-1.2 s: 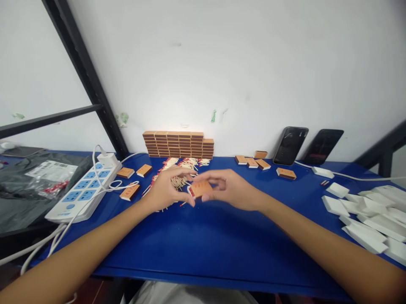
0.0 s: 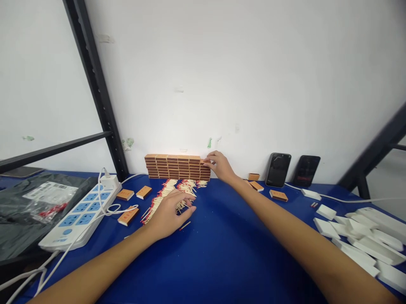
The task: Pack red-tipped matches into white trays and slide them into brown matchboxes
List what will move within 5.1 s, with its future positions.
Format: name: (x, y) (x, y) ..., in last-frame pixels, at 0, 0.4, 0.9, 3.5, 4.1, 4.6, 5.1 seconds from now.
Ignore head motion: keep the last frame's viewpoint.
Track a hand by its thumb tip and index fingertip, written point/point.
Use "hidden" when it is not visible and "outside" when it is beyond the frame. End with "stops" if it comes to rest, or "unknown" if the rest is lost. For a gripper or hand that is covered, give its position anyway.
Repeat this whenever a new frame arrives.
few red-tipped matches: (314, 204) (314, 204) (314, 204) (312, 204) (223, 207) (204, 219) hidden
left hand: (194, 207)/(196, 201) (196, 211)/(199, 207) (195, 209)/(197, 205) (200, 228)/(205, 216) (202, 222)/(205, 203) stops
right hand: (204, 163)/(203, 163) (235, 171)/(235, 174) (291, 189)/(298, 191) (314, 199)/(320, 202) (226, 204)/(228, 208) (209, 205)/(209, 208) (203, 189)/(204, 191)

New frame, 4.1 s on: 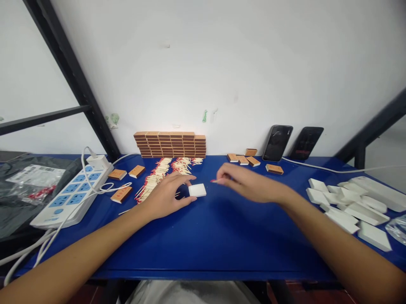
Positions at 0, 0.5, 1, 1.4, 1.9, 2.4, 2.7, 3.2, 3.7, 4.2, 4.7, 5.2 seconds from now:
few red-tipped matches: (216, 182) (196, 194) hidden hidden hidden hidden hidden hidden hidden hidden hidden hidden
red-tipped match: hidden hidden hidden (203, 174) (203, 173) (194, 186) hidden hidden hidden hidden hidden hidden
red-tipped match: hidden hidden hidden hidden hidden hidden (205, 170) (205, 170) (204, 171) (196, 177) hidden hidden
right hand: (219, 179)/(221, 183) (203, 181)/(203, 184) (197, 167)/(198, 169) (204, 171)/(205, 174) (203, 173)/(205, 173) (196, 185)/(198, 187) (204, 167)/(205, 169) (207, 166)/(204, 166) (203, 168)/(205, 170) (197, 175)/(202, 179) (200, 189)/(202, 191) (196, 175)/(200, 179)

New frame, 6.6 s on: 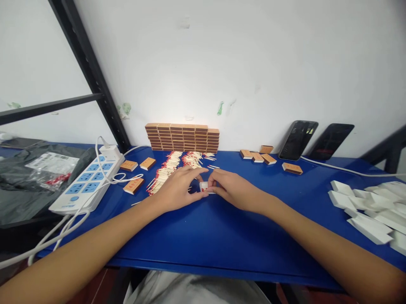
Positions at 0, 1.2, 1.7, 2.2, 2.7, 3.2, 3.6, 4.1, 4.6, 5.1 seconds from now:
red-tipped match: (214, 167) (214, 175) (211, 185) hidden hidden hidden hidden hidden hidden hidden
red-tipped match: hidden hidden hidden (208, 158) (210, 172) hidden hidden hidden hidden hidden
few red-tipped matches: hidden hidden hidden hidden hidden (209, 156) (210, 160) (212, 160) stops
right hand: (210, 186)/(212, 190) (216, 173)/(217, 176) (219, 165)/(219, 167) (210, 159)/(212, 159) (213, 170)/(214, 173) (212, 158)/(212, 158) (213, 159)/(214, 160) (217, 160)/(219, 162) stops

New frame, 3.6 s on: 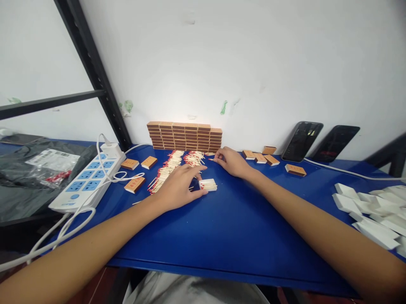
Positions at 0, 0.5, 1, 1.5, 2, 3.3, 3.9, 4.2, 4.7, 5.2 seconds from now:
few red-tipped matches: (212, 160) (214, 160) (214, 163) (215, 163) (214, 164) (213, 172) (210, 174) hidden hidden hidden
right hand: (215, 159)/(216, 160) (219, 160)/(221, 162) (218, 161)/(219, 163) (218, 163)/(220, 164) (220, 164)/(220, 165) (218, 169)/(220, 171) (217, 172)/(217, 175) (211, 177)/(211, 180) (217, 172)/(218, 176) (214, 158)/(215, 159)

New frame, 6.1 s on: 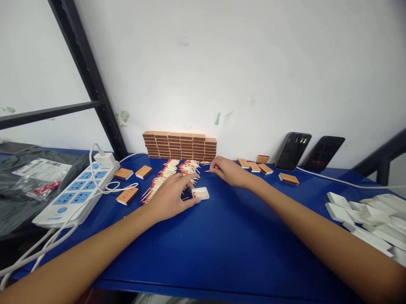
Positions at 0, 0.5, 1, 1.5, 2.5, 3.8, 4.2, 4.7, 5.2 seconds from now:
right hand: (211, 169)/(212, 172) (211, 186)/(209, 189) (209, 167)/(205, 164) (206, 166)/(208, 165) (210, 166)/(207, 162) (211, 185)/(214, 189) (218, 179)/(220, 183) (210, 166)/(208, 166) (209, 171)/(207, 170)

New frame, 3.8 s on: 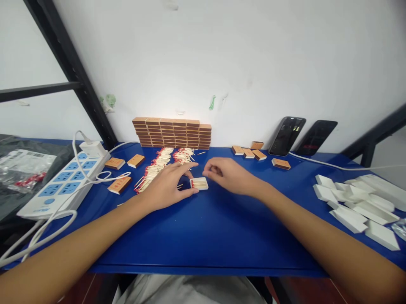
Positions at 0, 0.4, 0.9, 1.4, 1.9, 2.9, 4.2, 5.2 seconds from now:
white match tray: (199, 183) (199, 183) (198, 184) (198, 185) (197, 183) (185, 165) (196, 178) (182, 157)
red-tipped match: (201, 153) (201, 153) (203, 158) (201, 161) (202, 166) hidden hidden hidden
red-tipped match: hidden hidden hidden hidden hidden (179, 193) (197, 174) hidden
left hand: (197, 190)/(201, 166) (197, 190)/(201, 166) (197, 191)/(200, 166) (197, 191)/(199, 166) (195, 190)/(198, 165) (185, 170)/(182, 150) (195, 185)/(197, 159) (181, 163)/(175, 146)
right hand: (205, 172)/(208, 176) (212, 167)/(214, 171) (205, 154)/(203, 155) (204, 159)/(202, 158) (207, 165)/(210, 169) (185, 192)/(190, 194) (202, 175)/(202, 178) (173, 190)/(176, 191)

